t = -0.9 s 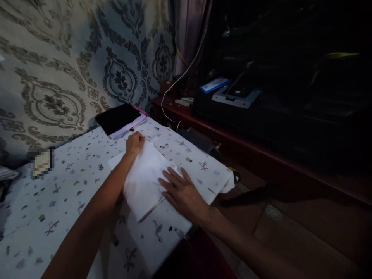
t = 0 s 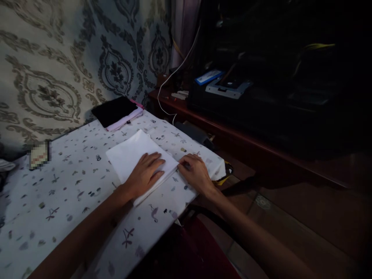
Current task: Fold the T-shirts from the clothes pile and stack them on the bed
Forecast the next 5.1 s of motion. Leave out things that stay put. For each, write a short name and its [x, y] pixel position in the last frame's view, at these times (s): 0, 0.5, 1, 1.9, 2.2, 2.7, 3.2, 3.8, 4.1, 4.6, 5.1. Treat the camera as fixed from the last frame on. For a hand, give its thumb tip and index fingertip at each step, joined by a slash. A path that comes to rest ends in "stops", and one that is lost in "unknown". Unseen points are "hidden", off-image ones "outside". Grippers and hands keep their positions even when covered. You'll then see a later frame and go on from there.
folded white T-shirt: [139, 163] [139, 168] [141, 167] [144, 170] [147, 168] [143, 169] [127, 178] [128, 177] [126, 174] [116, 108] [118, 111]
left hand: [163, 171]/[166, 163] [154, 157]/[156, 147] [126, 145]/[125, 135] [108, 154]/[110, 153] [103, 166]/[99, 164] [136, 188]/[137, 180] [104, 197]/[109, 194] [114, 195]/[116, 191] [108, 190]/[106, 187] [92, 116]/[89, 112] [103, 115]/[100, 112]
right hand: [180, 164]/[180, 168] [153, 169]/[154, 151] [152, 171]/[155, 154] [133, 150]/[135, 140] [123, 149]/[121, 143] [114, 155]/[113, 152] unknown

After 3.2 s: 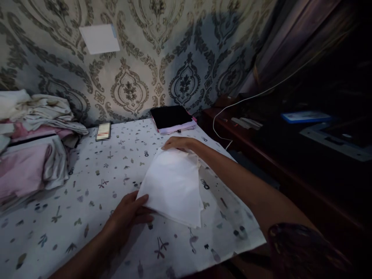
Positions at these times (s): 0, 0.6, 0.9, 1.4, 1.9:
folded white T-shirt: [173, 186] [173, 185] [176, 183] [182, 115] [173, 116]
left hand: [150, 194]/[151, 192] [159, 197]/[158, 193] [157, 190]/[154, 185] [162, 116]/[159, 112] [161, 116]/[159, 112]

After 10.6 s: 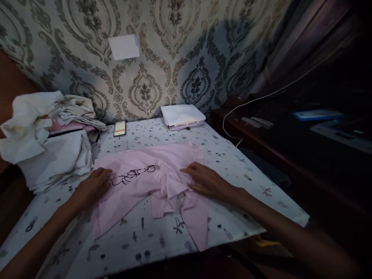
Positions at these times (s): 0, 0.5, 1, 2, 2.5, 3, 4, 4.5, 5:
pink cartoon-print T-shirt: [152, 182] [152, 182] [150, 182] [151, 176] [201, 118] [184, 171] [165, 185] [152, 159] [154, 165]
left hand: [108, 180]/[112, 176] [101, 167]/[103, 171] [109, 169]/[112, 166] [124, 137]/[121, 133] [137, 68]/[155, 78] [111, 204]/[122, 202] [95, 146]/[94, 144] [88, 112]/[86, 110] [104, 130]/[103, 125]
right hand: [190, 183]/[181, 173] [182, 192]/[175, 187] [180, 173]/[179, 178] [205, 179]/[208, 185] unknown

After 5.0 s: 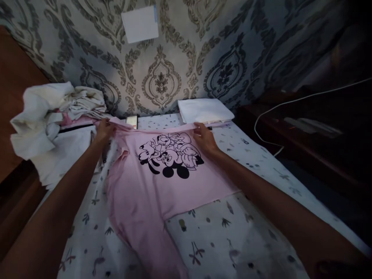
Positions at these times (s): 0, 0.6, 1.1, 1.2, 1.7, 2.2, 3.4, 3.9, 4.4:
pink cartoon-print T-shirt: [166, 169] [166, 173] [173, 197] [173, 204] [170, 208] [171, 216] [170, 190] stops
left hand: [113, 126]/[113, 120] [124, 235]/[137, 233] unknown
right hand: [194, 134]/[193, 123] [225, 174]/[232, 180] [259, 227]/[271, 238] [259, 231]/[270, 241] outside outside [203, 140]/[203, 142] [200, 141]/[199, 138] unknown

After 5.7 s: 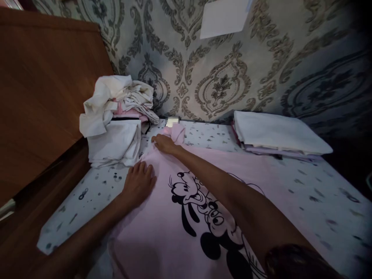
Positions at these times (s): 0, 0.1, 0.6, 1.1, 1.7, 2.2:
pink cartoon-print T-shirt: [201, 213] [201, 212] [201, 213] [201, 211] [205, 218] [211, 223]
left hand: [153, 175]/[151, 168] [153, 175]/[149, 171] [157, 170]/[153, 163] [147, 172]/[146, 164] [133, 162]/[138, 159] [125, 193]/[117, 199]
right hand: [156, 143]/[152, 142] [156, 143]/[153, 143] [156, 142]/[153, 140] [153, 154]/[149, 150] [150, 162]/[146, 159] [127, 255]/[125, 242]

